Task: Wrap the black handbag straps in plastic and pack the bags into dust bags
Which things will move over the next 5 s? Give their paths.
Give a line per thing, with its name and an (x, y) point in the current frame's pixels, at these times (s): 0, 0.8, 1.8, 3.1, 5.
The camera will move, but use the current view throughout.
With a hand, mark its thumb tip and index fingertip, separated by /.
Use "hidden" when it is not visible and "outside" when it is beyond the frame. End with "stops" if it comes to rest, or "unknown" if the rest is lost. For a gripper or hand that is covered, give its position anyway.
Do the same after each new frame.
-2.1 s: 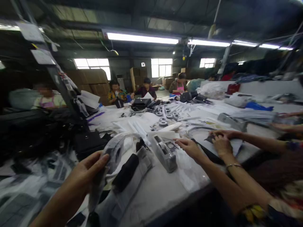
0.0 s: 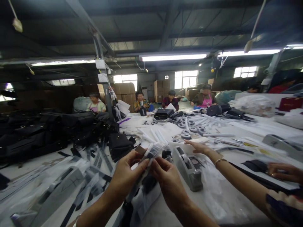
black handbag with white padding and wrapped strap: (144, 186) (147, 188) (149, 185) (148, 185) (167, 187)
left hand: (150, 160)/(150, 153) (143, 165)/(146, 153) (147, 160)/(142, 155) (151, 162)/(148, 155) (147, 149)/(148, 149)
right hand: (152, 161)/(146, 155) (149, 159)/(149, 163) (185, 157)/(185, 157) (157, 164)/(156, 168) (192, 185)/(188, 157)

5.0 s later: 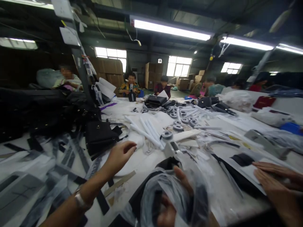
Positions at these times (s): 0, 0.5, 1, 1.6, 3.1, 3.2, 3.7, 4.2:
black handbag with white padding and wrapped strap: (159, 192) (161, 185) (147, 181) (147, 181) (147, 181) (147, 181) (134, 198) (133, 203)
brown hang tag with string: hidden hidden hidden (153, 156) outside outside outside outside
left hand: (137, 148)/(137, 147) (156, 145)/(155, 142) (151, 125)/(151, 125) (151, 104)/(147, 104) (146, 157)/(148, 143) (132, 164)/(134, 157) (131, 213)/(132, 205) (116, 199)/(114, 208)
right hand: (208, 220)/(195, 168) (245, 182)/(238, 163) unknown

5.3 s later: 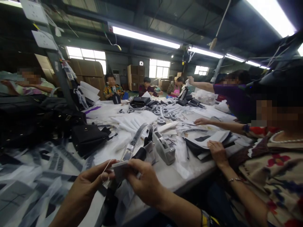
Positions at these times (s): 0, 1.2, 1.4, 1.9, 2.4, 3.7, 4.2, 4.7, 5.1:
black handbag with white padding and wrapped strap: (135, 161) (135, 161) (130, 170) (131, 167) (133, 169) (132, 161) (162, 116) (158, 99) (158, 99)
brown hang tag with string: (121, 171) (121, 195) (121, 195) (121, 195) hidden hidden (152, 119) hidden hidden
left hand: (109, 171)/(113, 162) outside/(118, 219) (97, 181)/(93, 171) (103, 195)/(103, 182) (117, 173)/(119, 167) unknown
right hand: (124, 171)/(118, 171) (119, 169)/(115, 157) (117, 165)/(113, 154) (118, 168)/(115, 154) (120, 196)/(124, 178) (212, 130)/(213, 133) (175, 114)/(170, 116) (169, 115)/(169, 114) (156, 145)/(149, 143)

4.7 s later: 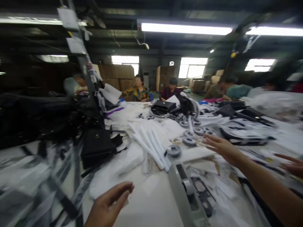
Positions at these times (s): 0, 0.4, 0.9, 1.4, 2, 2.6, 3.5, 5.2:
black handbag with gold hardware: (98, 147) (98, 147) (92, 134) (93, 186) outside outside outside outside
right hand: (205, 139)/(203, 135) (173, 222)/(160, 204) (139, 226)/(131, 210) (122, 214)/(134, 181) outside outside outside unknown

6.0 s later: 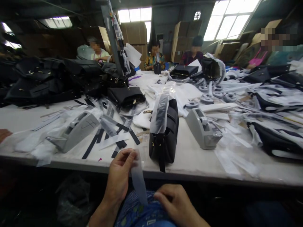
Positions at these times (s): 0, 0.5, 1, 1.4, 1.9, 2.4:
black handbag with gold hardware: (164, 131) (164, 131) (164, 131) (163, 133) (162, 130) (163, 125)
translucent plastic strap sleeve: (138, 178) (143, 186) (144, 194) (144, 196) (150, 182) (152, 165)
left hand: (136, 152)/(135, 153) (151, 174)/(147, 170) (150, 185)/(147, 178) (151, 185)/(148, 177) (153, 162)/(152, 158) (152, 141)/(150, 139)
right hand: (156, 191)/(156, 203) (160, 166)/(161, 173) (158, 167)/(159, 174) (156, 168)/(158, 176) (163, 160)/(158, 159) (155, 148)/(154, 150)

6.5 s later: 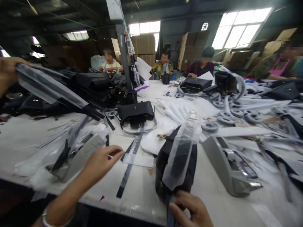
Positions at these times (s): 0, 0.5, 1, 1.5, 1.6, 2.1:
left hand: (121, 151)/(120, 150) (124, 155)/(122, 150) (170, 225)/(171, 218) outside outside outside

